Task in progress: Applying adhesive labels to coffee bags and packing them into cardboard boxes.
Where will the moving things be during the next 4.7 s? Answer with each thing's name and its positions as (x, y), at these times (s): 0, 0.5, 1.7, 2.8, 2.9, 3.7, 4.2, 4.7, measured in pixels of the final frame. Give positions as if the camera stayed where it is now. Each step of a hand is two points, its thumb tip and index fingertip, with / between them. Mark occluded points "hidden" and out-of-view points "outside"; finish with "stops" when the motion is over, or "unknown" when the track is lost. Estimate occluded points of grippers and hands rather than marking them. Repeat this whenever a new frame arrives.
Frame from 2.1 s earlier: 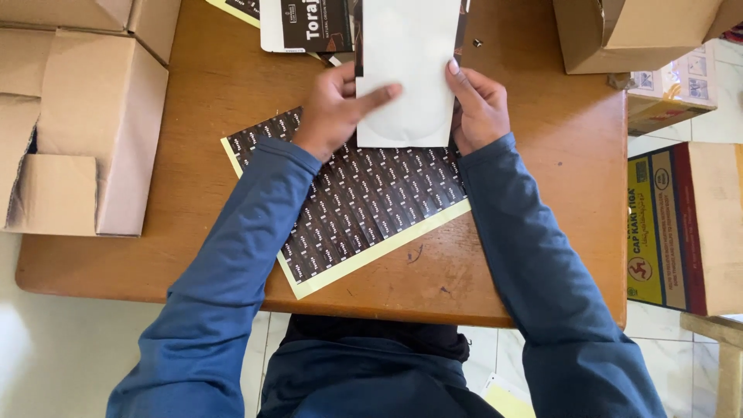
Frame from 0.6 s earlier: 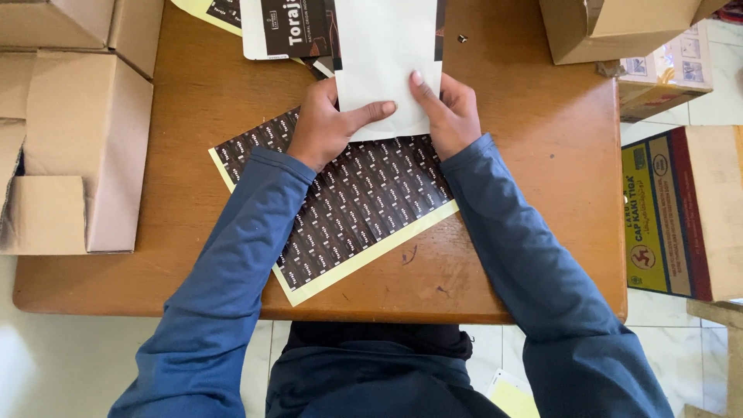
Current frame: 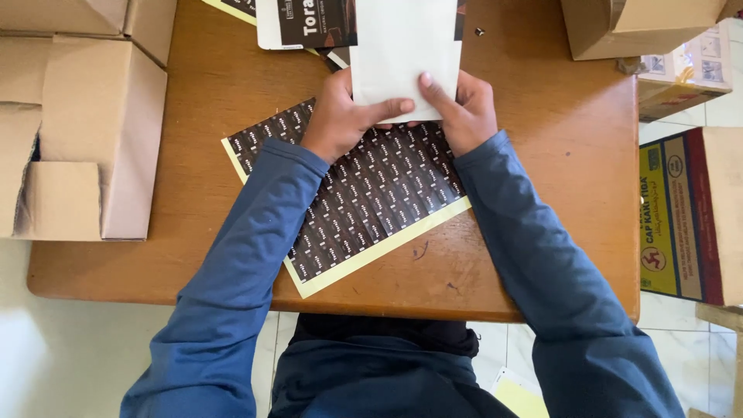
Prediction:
left hand: (410, 106)/(394, 76) (387, 69)/(392, 76) (357, 51)/(387, 77) (394, 84)/(394, 69) (387, 74)/(390, 72) (381, 65)/(357, 103) (411, 104)/(394, 75) (376, 67)/(392, 85)
right hand: (423, 77)/(419, 93) (415, 86)/(411, 87) (448, 58)/(416, 79) (447, 62)/(427, 66) (422, 85)/(420, 77) (412, 90)/(417, 74) (410, 94)/(417, 83) (451, 58)/(422, 76)

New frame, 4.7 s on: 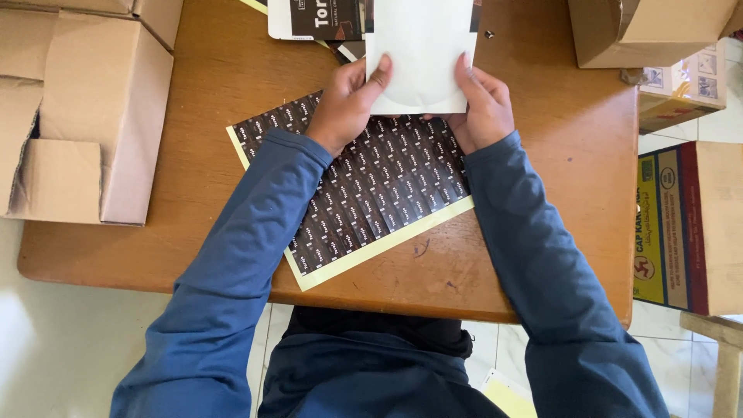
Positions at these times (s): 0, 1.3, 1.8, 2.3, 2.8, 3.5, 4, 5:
white Toraja coffee pouch: (420, 35) (429, 54) (431, 66) (419, 87) (416, 102) (422, 122) (418, 134) (413, 153)
left hand: (389, 61)/(401, 80) (419, 96)/(404, 58) (412, 100)/(400, 54) (409, 85)/(409, 81) (404, 75)/(394, 98) (413, 101)/(407, 86) (407, 85)/(407, 85) (382, 51)/(390, 88)
right hand: (461, 57)/(431, 73) (427, 86)/(431, 78) (426, 88)/(442, 78) (422, 97)/(434, 71) (426, 93)/(431, 78) (417, 107)/(427, 88) (434, 80)/(442, 104) (478, 54)/(467, 90)

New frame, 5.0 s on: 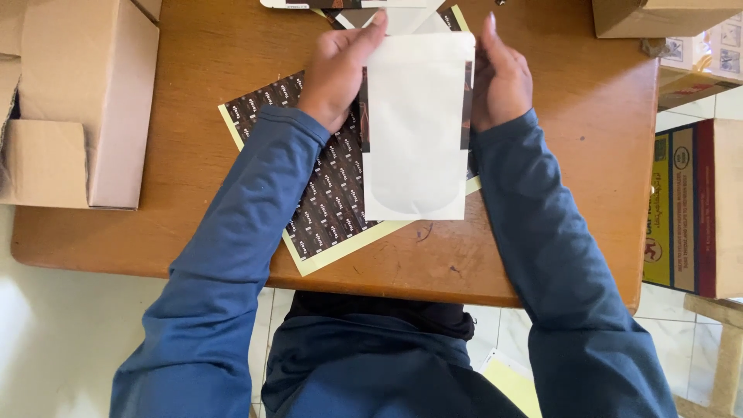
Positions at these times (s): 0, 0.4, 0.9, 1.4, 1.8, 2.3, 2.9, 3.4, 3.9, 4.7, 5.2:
white Toraja coffee pouch: (417, 125) (416, 93) (459, 106) stops
open cardboard box: (662, 14) (662, 14) (662, 14) (678, 25) (623, 89) (595, 109) (589, 128) (573, 115) (566, 112) (605, 125) (609, 121)
left hand: (383, 16)/(392, 58) outside/(370, 12) (355, 45)/outside (409, 61)/(432, 46) (423, 80)/(400, 25) (438, 31)/outside (520, 100)/(568, 40) (515, 55)/(510, 10) unknown
right hand: (489, 19)/(475, 60) (469, 44)/(454, 25) (589, 30)/(599, 4) (574, 82)/(598, 46) (520, 202)/(535, 183) (560, 187)/(598, 156) (617, 253)/(598, 251) (527, 234)/(647, 165) (528, 216)/(678, 153) (562, 235)/(698, 182) (581, 229)/(725, 183)

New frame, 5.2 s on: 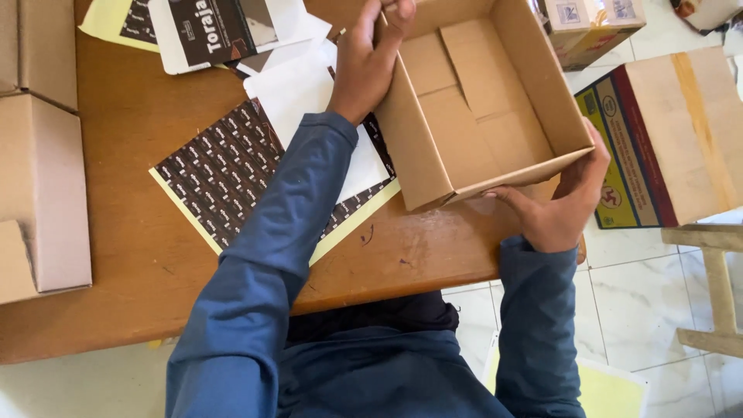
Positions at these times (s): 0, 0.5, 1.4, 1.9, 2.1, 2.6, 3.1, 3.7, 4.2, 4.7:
white Toraja coffee pouch: (300, 114) (300, 114) (293, 140) (301, 155) (420, 106) (457, 88) (446, 95) (459, 46) stops
open cardboard box: (478, 95) (461, 99) (447, 94) (447, 94) (447, 94) (447, 94) (462, 88) (496, 57) (492, 30) (492, 30)
white Toraja coffee pouch: (226, 24) (226, 24) (226, 24) (226, 24) (226, 24) (226, 24) (226, 24) (226, 24) (230, 27) (207, 35)
right hand: (488, 193)/(584, 122) (477, 205)/(560, 120) (303, 230)/(303, 176) (367, 212)/(377, 195) (462, 178)/(480, 164) (480, 125)/(501, 89) (467, 124)/(473, 132) (501, 81)/(507, 109) (448, 27)/(460, 39) (286, 95)/(300, 55)

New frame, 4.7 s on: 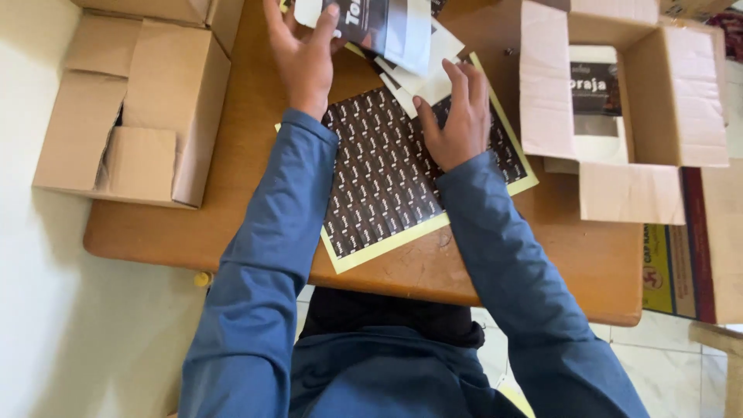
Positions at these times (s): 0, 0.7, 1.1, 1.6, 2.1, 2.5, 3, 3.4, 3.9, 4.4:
white Toraja coffee pouch: (366, 23) (417, 88) (425, 84) (428, 108) (433, 136) (433, 137) stops
left hand: (332, 10)/outside (384, 29)/(385, 57) (438, 78)/(419, 59) (445, 68)/(426, 68) (456, 75)/(442, 82) (449, 81)/(437, 90) stops
right hand: (422, 94)/(449, 63) (439, 86)/(448, 70) (447, 80)/(450, 76) (439, 93)/(446, 98) (443, 91)/(454, 89) (445, 84)/(452, 89) (443, 89)/(450, 97) stops

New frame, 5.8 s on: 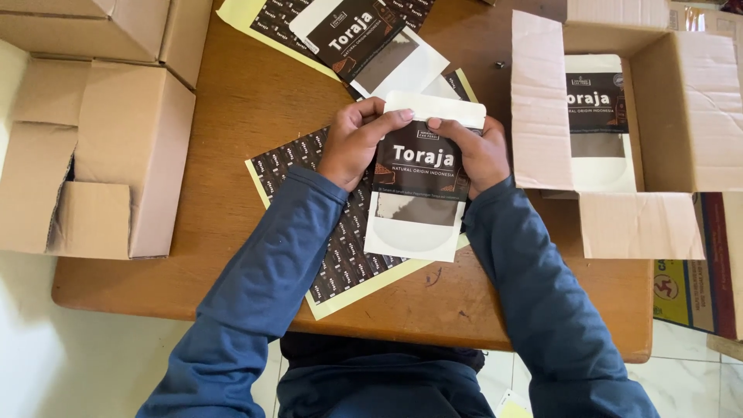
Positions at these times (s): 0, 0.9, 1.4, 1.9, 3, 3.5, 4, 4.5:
left hand: (413, 114)/(404, 121) (406, 101)/(394, 121) (416, 102)/(394, 121) (416, 103)/(389, 118) (425, 121)/(414, 129) (426, 123)/(417, 129) (429, 119)/(418, 132) (420, 115)/(409, 127)

